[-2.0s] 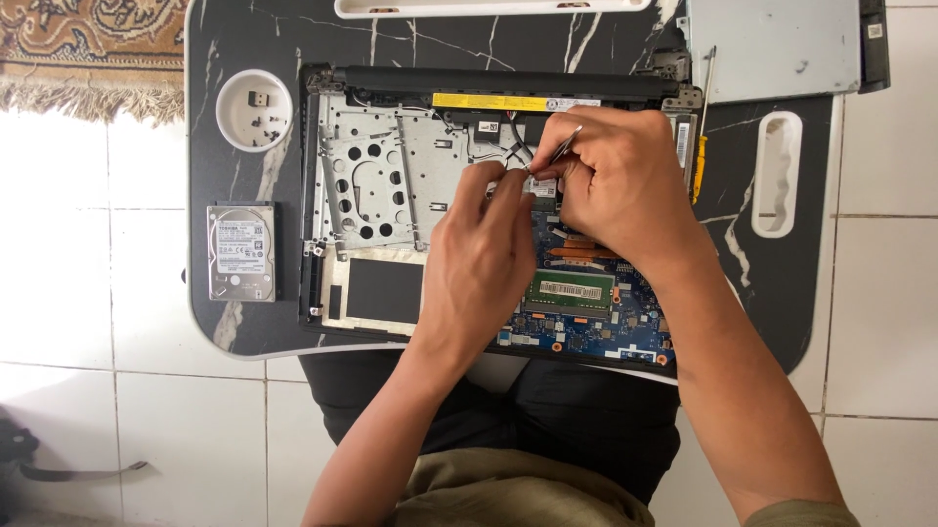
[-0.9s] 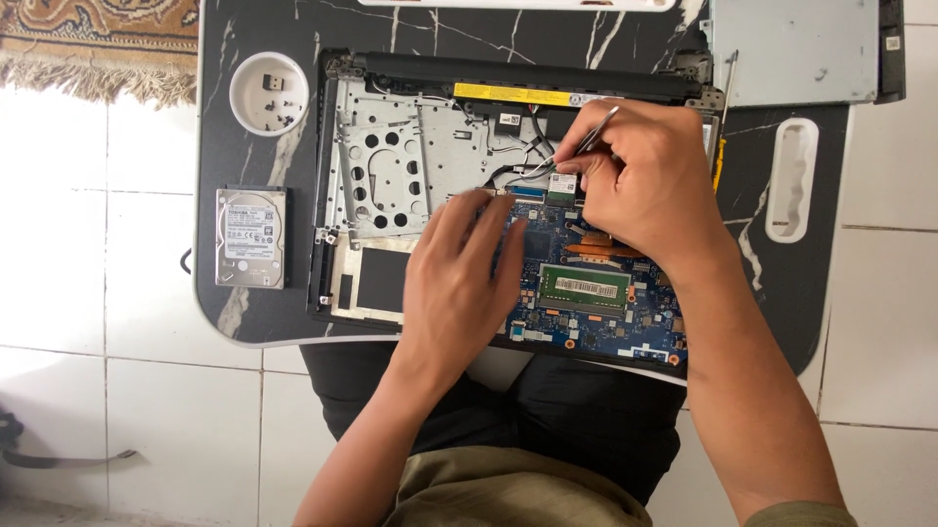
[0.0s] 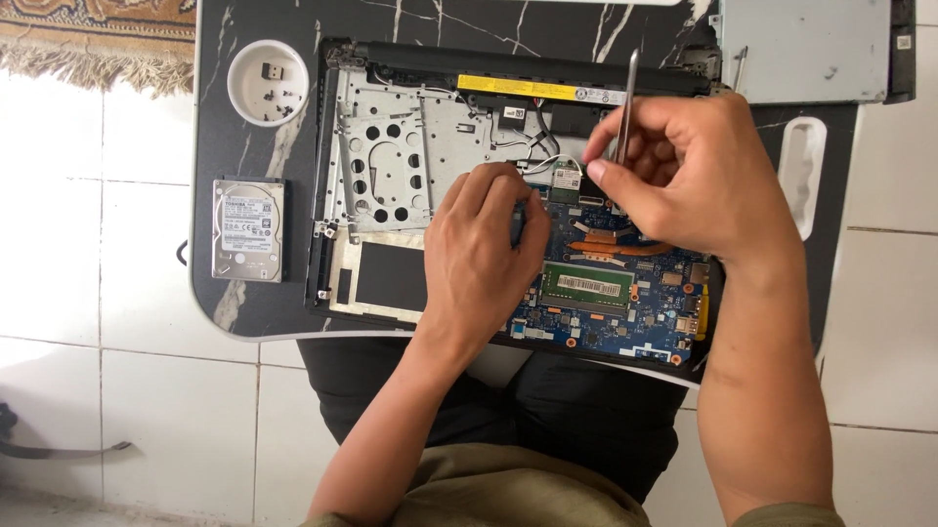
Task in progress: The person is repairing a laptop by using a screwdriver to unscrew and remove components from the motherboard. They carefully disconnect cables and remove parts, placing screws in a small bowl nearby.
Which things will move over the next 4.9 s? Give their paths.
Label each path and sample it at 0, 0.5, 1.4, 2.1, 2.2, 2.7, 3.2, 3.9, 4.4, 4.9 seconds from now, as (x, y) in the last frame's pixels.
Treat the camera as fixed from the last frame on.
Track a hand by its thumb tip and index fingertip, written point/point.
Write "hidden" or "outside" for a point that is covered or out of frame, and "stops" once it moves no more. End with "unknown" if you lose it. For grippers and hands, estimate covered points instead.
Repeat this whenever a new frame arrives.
metal tweezers: (624, 124) (587, 147) (619, 133) (612, 127) (609, 130) (626, 115) (590, 156) (578, 159) (572, 161) (588, 166)
left hand: (527, 193)/(522, 203) (543, 192)/(543, 193) (567, 189)/(559, 189) (562, 187)/(557, 202) (561, 186)/(557, 201) (553, 182)/(557, 182) (549, 181)/(560, 188) (521, 213)/(557, 185) (580, 204)/(562, 190) (589, 208)/(560, 181)
right hand: (592, 167)/(592, 172) (559, 188)/(562, 193) (587, 167)/(590, 176) (583, 167)/(587, 169) (579, 170)/(590, 182) (594, 153)/(583, 155) (578, 173)/(617, 202) (585, 153)/(584, 155) (601, 152)/(581, 162) (613, 155)/(595, 165)

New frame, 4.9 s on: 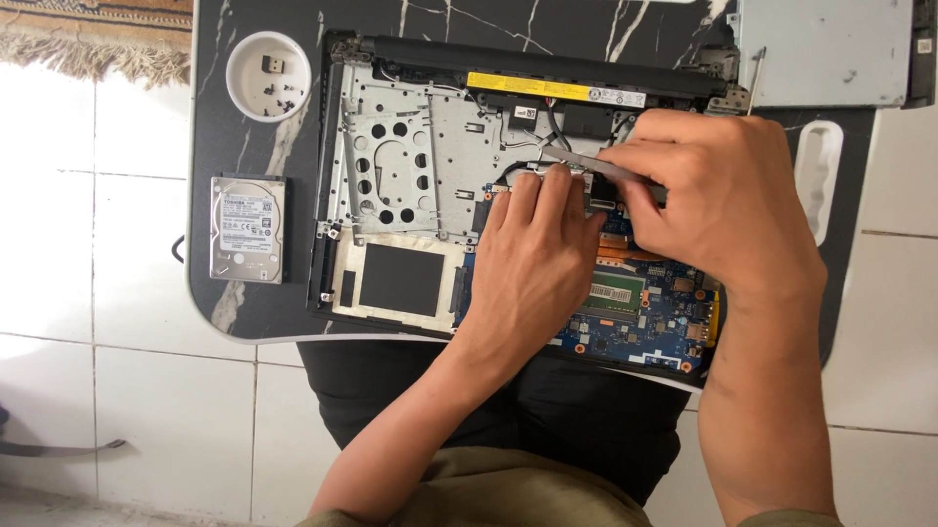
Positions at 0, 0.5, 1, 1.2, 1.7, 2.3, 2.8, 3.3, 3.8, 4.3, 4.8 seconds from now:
metal tweezers: (601, 168) (598, 167) (594, 165) (598, 164) (593, 171) (587, 172) (590, 165) (588, 160) (671, 113) (643, 141) (644, 144)
left hand: (601, 212)/(573, 184) (592, 208)/(574, 183) (568, 189)/(576, 187) (532, 203)/(566, 202) (568, 174)/(564, 191) (519, 227)/(569, 200) (576, 204)/(588, 184) (603, 209)/(580, 178) (605, 211)/(576, 175) (602, 210)/(576, 186) (603, 210)/(577, 191)
right hand: (627, 158)/(608, 168) (615, 157)/(603, 167) (612, 162)/(604, 174) (611, 161)/(605, 170) (608, 158)/(601, 175) (634, 166)/(589, 170) (645, 150)/(600, 167) (619, 145)/(599, 161) (603, 130)/(625, 144) (626, 134)/(607, 162) (638, 135)/(607, 163)

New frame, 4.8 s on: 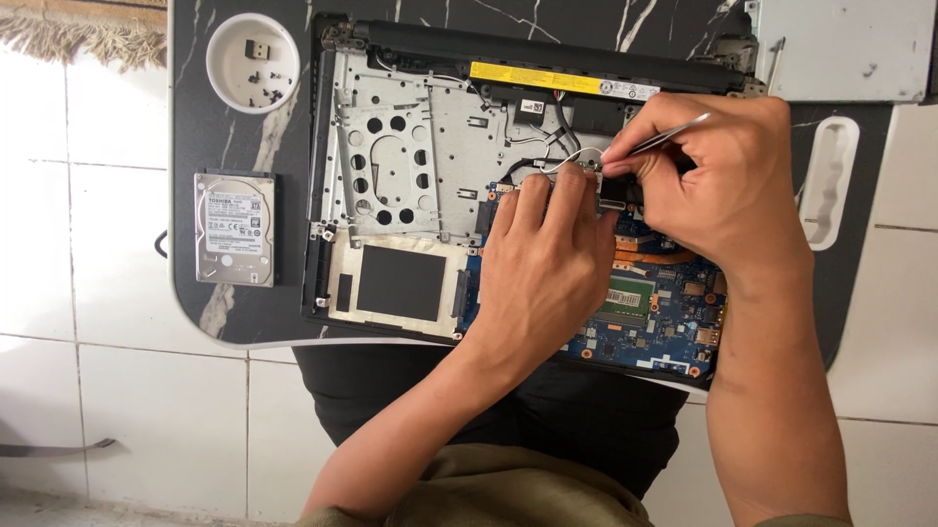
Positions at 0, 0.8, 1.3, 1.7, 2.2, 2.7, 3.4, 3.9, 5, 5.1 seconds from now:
metal tweezers: (655, 141) (657, 140) (657, 132) (655, 135) (653, 133) (657, 138) (666, 119) (672, 128) (659, 135) (659, 137)
thin white antenna wire: (579, 152) (579, 154) (585, 152) (590, 151) (592, 156) (600, 165) (603, 167) (605, 167) (605, 158) (604, 159)
left hand: (610, 210)/(583, 189) (612, 212)/(587, 176) (614, 212)/(591, 173) (619, 213)/(592, 175) (616, 201)/(600, 180) (582, 178)/(587, 181) (581, 192)/(597, 172) (581, 181)/(590, 187) (585, 176)/(595, 189) (578, 178)/(590, 197)

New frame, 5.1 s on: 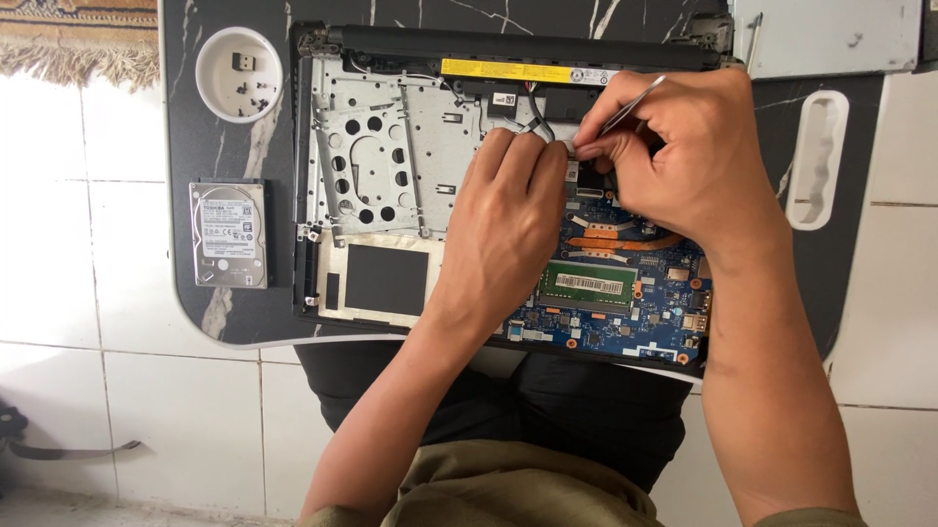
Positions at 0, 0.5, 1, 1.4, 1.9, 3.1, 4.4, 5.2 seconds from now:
left hand: (541, 162)/(555, 181) (537, 160)/(548, 189) (527, 166)/(546, 200) (546, 161)/(553, 179) (541, 162)/(551, 186) (525, 176)/(553, 177) (524, 175)/(550, 186) (543, 174)/(558, 168)
right hand: (604, 111)/(583, 141) (611, 114)/(585, 144) (611, 115)/(584, 142) (605, 111)/(585, 144) (606, 113)/(586, 143) (609, 110)/(591, 149) (619, 117)/(585, 149) (620, 120)/(580, 149)

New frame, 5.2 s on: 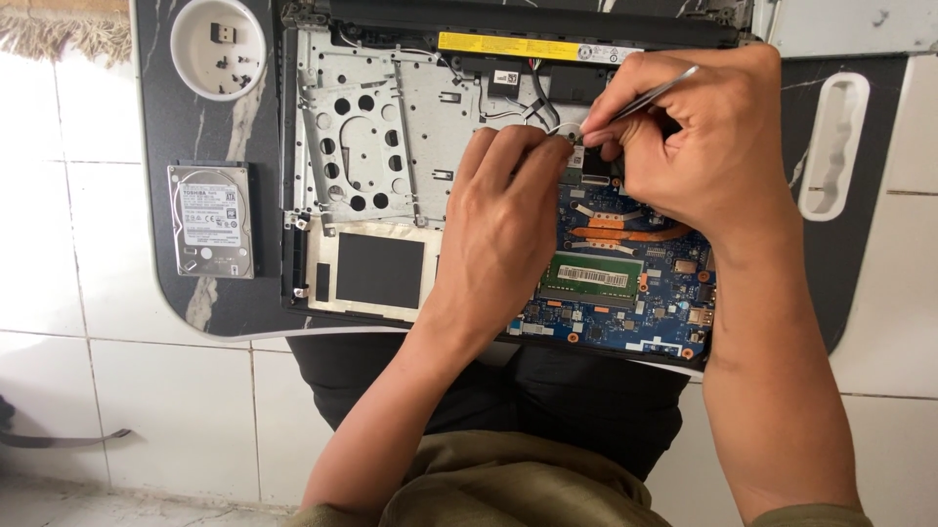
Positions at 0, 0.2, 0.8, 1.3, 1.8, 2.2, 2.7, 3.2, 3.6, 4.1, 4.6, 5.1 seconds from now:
metal tweezers: (639, 102) (639, 101) (640, 97) (638, 101) (637, 101) (632, 104) (625, 106) (622, 106) (624, 99) (617, 108) (631, 99) (655, 78)
left hand: (551, 157)/(567, 150) (561, 158)/(566, 150) (555, 153)/(557, 169) (557, 149)/(553, 171) (548, 152)/(554, 188) (522, 178)/(556, 180) (524, 175)/(563, 153) (524, 191)/(569, 152) (624, 225)/(562, 161) (617, 217)/(567, 152) (618, 216)/(566, 155) (576, 185)/(562, 178)
right hand: (635, 99)/(591, 129) (635, 98)/(591, 128) (637, 101)/(592, 132) (632, 98)/(591, 130) (620, 94)/(587, 130) (632, 103)/(588, 133) (621, 97)/(585, 133) (618, 99)/(584, 130) (605, 96)/(593, 138) (626, 97)/(589, 137) (629, 90)/(607, 147) (607, 88)/(607, 122)

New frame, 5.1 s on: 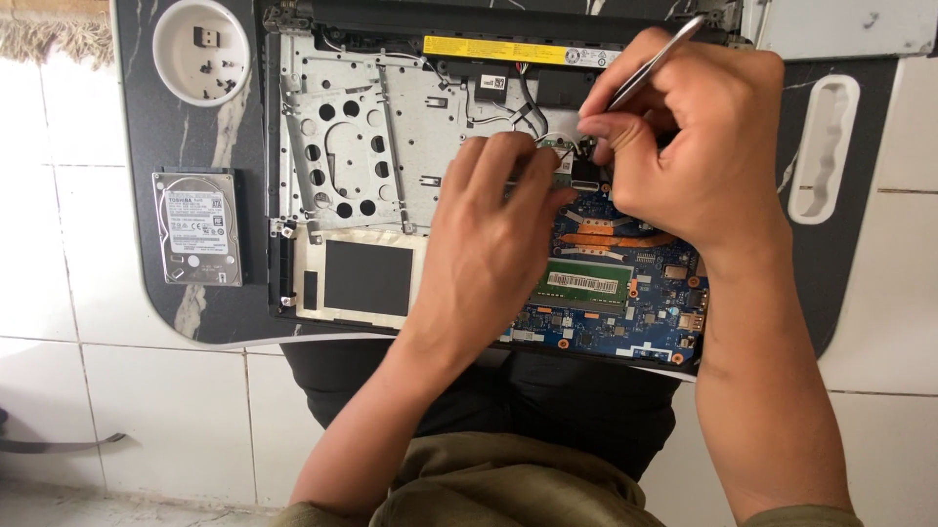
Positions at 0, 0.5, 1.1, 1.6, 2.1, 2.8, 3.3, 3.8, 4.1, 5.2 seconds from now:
metal tweezers: (642, 73) (639, 61) (601, 80) (587, 92) (596, 106) (583, 84) outside (660, 29) (702, 35) (621, 106)
thin white antenna wire: (554, 139) (551, 144) (547, 130) (549, 139) (544, 140) (554, 141) (538, 142) (539, 151) (537, 155) (548, 132)
left hand: (564, 182)/(549, 175) (488, 143)/(522, 155) (515, 121)/(537, 131) (532, 120)/(534, 131) (466, 172)/(490, 181) (533, 129)/(526, 128) (534, 131)/(524, 141) (523, 113)/(551, 142) (516, 108)/(552, 137) (517, 107)/(532, 133)
right hand: (594, 84)/(594, 118) (609, 119)/(599, 129) (558, 122)/(578, 130) (558, 145)/(571, 135) (577, 150)/(587, 142) (560, 126)/(568, 127) (679, 13)/(636, 41) (664, 39)/(630, 45) (659, 73)/(662, 52) (564, 128)/(575, 132)

